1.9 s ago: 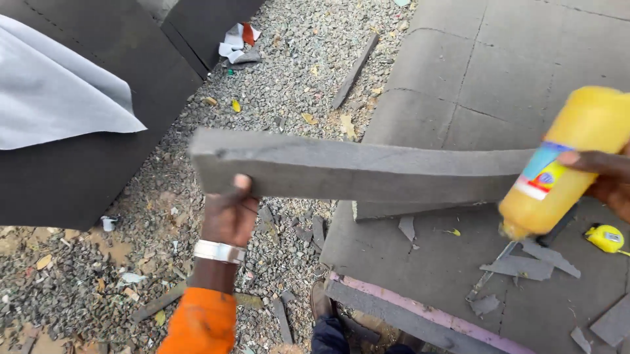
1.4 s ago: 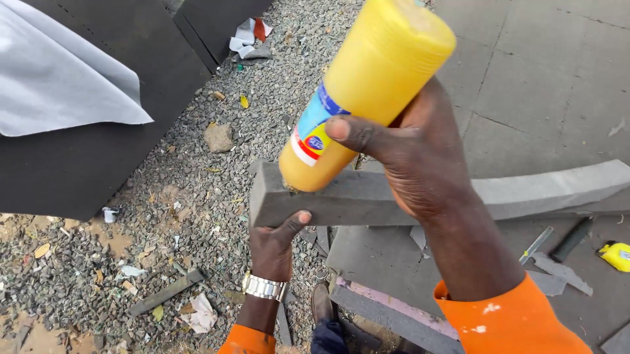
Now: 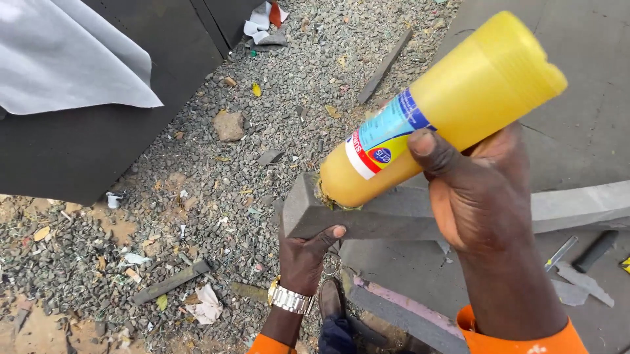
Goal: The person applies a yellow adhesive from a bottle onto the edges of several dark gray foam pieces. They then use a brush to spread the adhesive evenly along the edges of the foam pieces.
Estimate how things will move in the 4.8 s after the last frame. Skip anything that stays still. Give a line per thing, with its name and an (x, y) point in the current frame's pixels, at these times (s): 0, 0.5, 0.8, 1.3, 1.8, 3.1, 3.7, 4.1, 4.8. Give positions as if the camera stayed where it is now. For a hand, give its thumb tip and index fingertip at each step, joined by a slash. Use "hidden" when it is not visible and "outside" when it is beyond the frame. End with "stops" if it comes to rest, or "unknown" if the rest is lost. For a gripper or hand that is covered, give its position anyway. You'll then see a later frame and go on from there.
yellow adhesive bottle: (438, 113) (480, 150) (514, 155) (533, 172) (532, 157) (555, 104) (606, 96) (627, 70) outside
long dark gray foam strip: (425, 212) (465, 223) (487, 221) (499, 226) (486, 222) (463, 176) (456, 194) (419, 181) (349, 138)
left hand: (342, 227)/(303, 191) (344, 240)/(301, 200) (340, 243)/(292, 203) (347, 244)/(303, 209) (337, 246)/(297, 213) (315, 180)/(289, 165) (423, 211)/(399, 188) (407, 203)/(403, 199) (326, 160)/(320, 142)
right hand: (420, 135)/(446, 80) (455, 174)/(481, 125) (479, 171)/(512, 133) (502, 185)/(536, 151) (506, 167)/(534, 138) (534, 113)/(556, 86) (582, 106)/(599, 73) (589, 92)/(619, 41) outside

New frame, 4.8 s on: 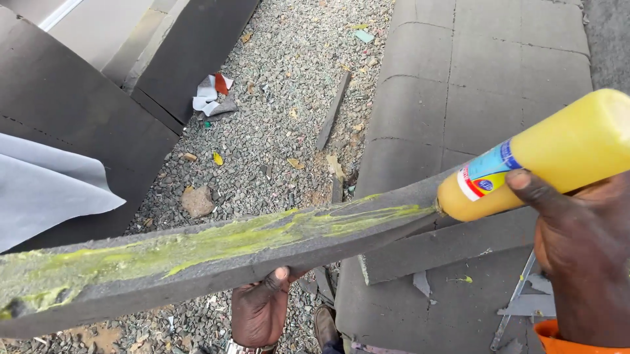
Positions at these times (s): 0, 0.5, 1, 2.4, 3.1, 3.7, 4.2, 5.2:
yellow adhesive bottle: (539, 157) (530, 162) (526, 181) (612, 173) outside outside outside (614, 314)
long dark gray foam strip: (300, 241) (292, 259) (295, 257) (315, 254) (344, 253) (370, 249) (398, 189) (408, 155)
long dark gray foam strip: (507, 232) (507, 232) (507, 232) (507, 232) (507, 232) (507, 232) (507, 232) (570, 227)
left hand: (283, 269)/(274, 253) (261, 289)/(256, 279) (264, 290)/(251, 275) (236, 290)/(222, 282) (263, 285)/(256, 277) (344, 281)/(339, 267) (398, 218)/(390, 215) (398, 260)/(359, 247)
right hand: (514, 172)/(563, 124) (508, 172)/(549, 138) (494, 195)/(523, 165) (599, 175)/(621, 152) outside outside outside outside/(612, 306)

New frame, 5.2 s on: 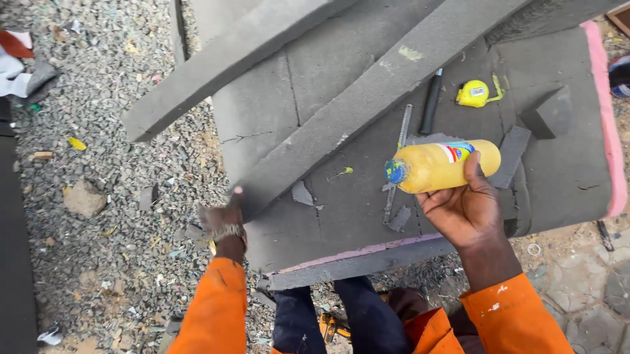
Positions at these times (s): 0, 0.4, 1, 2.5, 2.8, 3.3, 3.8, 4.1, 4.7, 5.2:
yellow adhesive bottle: (443, 165) (391, 166) (179, 130) (58, 227) (98, 178) (151, 162) (174, 176) (153, 171) (191, 141) (170, 148)
long dark gray foam strip: (384, 84) (392, 85) (389, 97) (300, 186) (245, 208) (269, 200) (278, 197) (290, 193) (268, 196) (255, 208)
left hand: (262, 186)/(223, 188) (260, 177)/(280, 196) (248, 210)/(242, 203) (185, 272)/(175, 242) (164, 267)/(152, 239) (176, 268)/(161, 242) (185, 261)/(190, 251) (222, 247)/(223, 239) (198, 245)/(192, 257) (198, 246)/(194, 244)
right hand: (476, 151)/(446, 156) (417, 150)/(395, 152) (153, 198)/(166, 101) (45, 271)/(59, 196) (74, 220)/(99, 137) (129, 192)/(152, 134) (156, 214)/(173, 149) (129, 207)/(154, 126) (163, 178)/(186, 108) (144, 192)/(168, 107)

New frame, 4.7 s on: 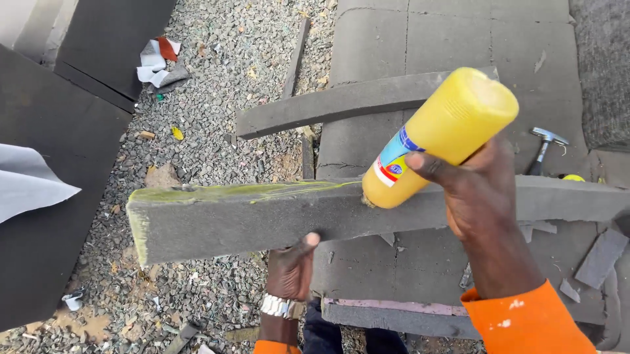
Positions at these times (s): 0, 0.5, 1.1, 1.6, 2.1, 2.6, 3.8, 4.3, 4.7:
yellow adhesive bottle: (439, 138) (433, 137) (496, 138) (526, 158) (488, 167) (504, 170) (551, 176) (529, 173) (578, 165)
long dark gray foam strip: (408, 211) (396, 218) (383, 219) (369, 226) (366, 223) (312, 246) (289, 212) (271, 196) (262, 187)
left hand: (315, 241)/(306, 249) (325, 239)/(318, 237) (310, 252)/(292, 228) (290, 255)/(290, 255) (392, 252)/(392, 244) (352, 261)/(349, 262) (298, 246)/(292, 243) (401, 233)/(394, 233) (360, 216)/(358, 217)
right hand: (408, 159)/(433, 115) (407, 162)/(430, 110) (466, 153)/(493, 118) (499, 170)/(529, 139) (463, 184)/(490, 140) (466, 193)/(509, 149) (525, 186)/(562, 154) (508, 184)/(542, 149) (544, 178)/(590, 142)

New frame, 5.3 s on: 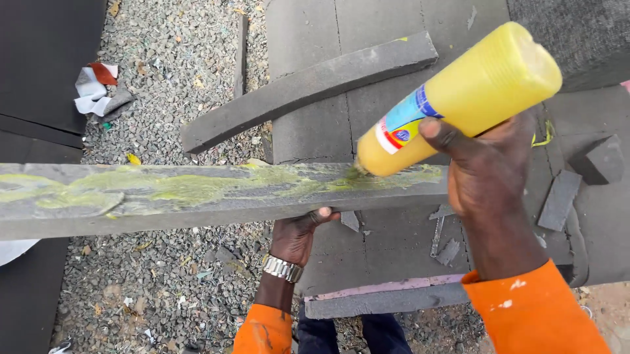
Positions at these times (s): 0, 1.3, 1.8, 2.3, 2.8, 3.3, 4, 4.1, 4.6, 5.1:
yellow adhesive bottle: (457, 100) (534, 116) (554, 123) (588, 129) (583, 138) (556, 150) (544, 148) (546, 145) (597, 174) (540, 276)
long dark gray foam strip: (202, 197) (189, 212) (202, 215) (216, 216) (236, 220) (237, 225) (244, 221) (246, 222) (268, 193) (353, 154)
left hand: (330, 211)/(327, 211) (291, 222)/(290, 226) (271, 225)/(268, 231) (264, 230)/(264, 233) (267, 239)/(266, 240) (284, 240)/(282, 242) (293, 234)/(291, 237) (295, 236)/(294, 238) (249, 222)/(245, 222) (338, 170)/(355, 179)
right hand: (426, 122)/(464, 70) (503, 134)/(559, 85) (532, 136)/(575, 99) (563, 140)/(602, 108) (560, 145)/(584, 120) (538, 157)/(558, 126) (522, 159)/(546, 131) (526, 154)/(550, 125) (626, 162)/(627, 152) (553, 269)/(546, 269)

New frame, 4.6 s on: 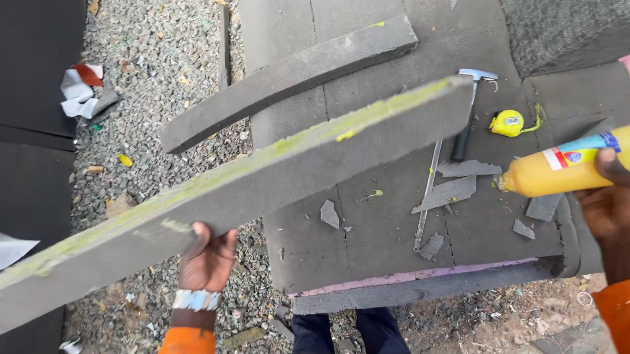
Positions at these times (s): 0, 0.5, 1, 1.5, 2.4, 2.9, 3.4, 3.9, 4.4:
yellow adhesive bottle: (571, 164) (517, 269) (590, 312) (526, 307) (519, 305) (547, 312) (490, 303) (425, 305) (414, 308)
long dark gray foam strip: (231, 197) (327, 150) (348, 155) stops
left hand: (208, 230)/(203, 230) (307, 168)/(329, 176) (371, 249)/(364, 227) (384, 266)/(377, 233) (381, 278)/(380, 235) (357, 260)/(367, 229) (365, 263)/(375, 231) (360, 264)/(370, 231) (398, 265)/(385, 237)
right hand: (599, 152)/(603, 140) (530, 263)/(525, 262) (607, 307)/(591, 306) (544, 306)/(527, 305) (527, 304)/(514, 296) (552, 311)/(546, 309) (502, 304)/(489, 292) (437, 311)/(425, 300) (425, 313)/(414, 306)

